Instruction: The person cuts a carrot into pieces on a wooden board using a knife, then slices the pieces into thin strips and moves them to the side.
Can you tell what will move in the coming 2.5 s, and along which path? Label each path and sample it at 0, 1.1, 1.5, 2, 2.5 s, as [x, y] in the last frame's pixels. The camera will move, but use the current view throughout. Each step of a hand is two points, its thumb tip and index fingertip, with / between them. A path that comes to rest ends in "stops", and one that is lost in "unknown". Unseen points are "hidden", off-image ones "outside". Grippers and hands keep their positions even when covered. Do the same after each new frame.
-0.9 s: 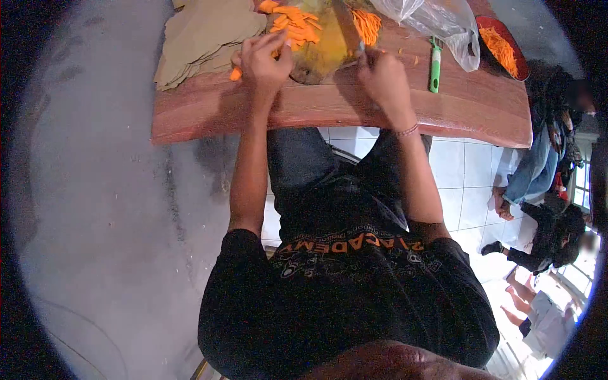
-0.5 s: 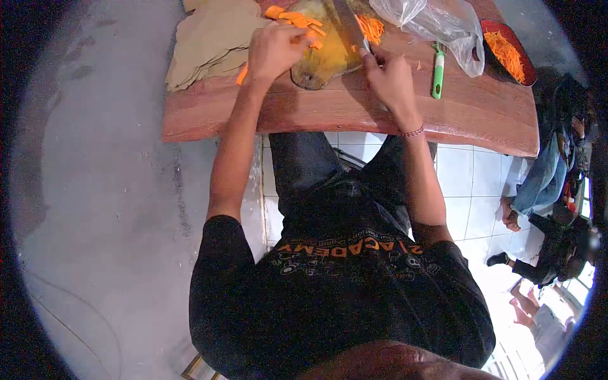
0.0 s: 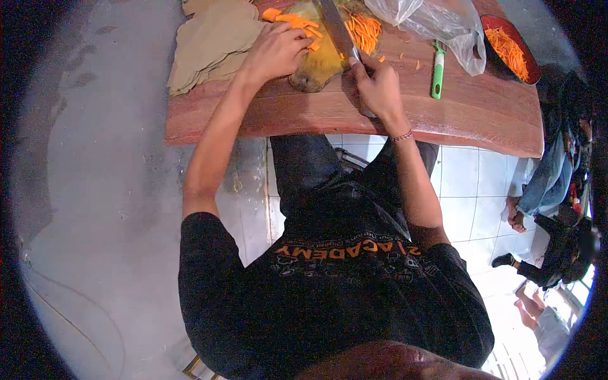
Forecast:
kitchen knife: [342, 36] [341, 35] [344, 34] [334, 32] [323, 27]
bunch of flat carrot slices: [304, 28] [293, 32] [287, 35] [289, 43] [303, 52]
left hand: [304, 50]/[310, 42] [281, 23]/[277, 20] [274, 23]/[272, 20] [282, 33]/[283, 30] [300, 47]/[300, 40]
right hand: [353, 60]/[355, 61] [346, 64]/[355, 57] [349, 60]/[357, 48] [353, 52]/[371, 58] [311, 44]/[318, 42]

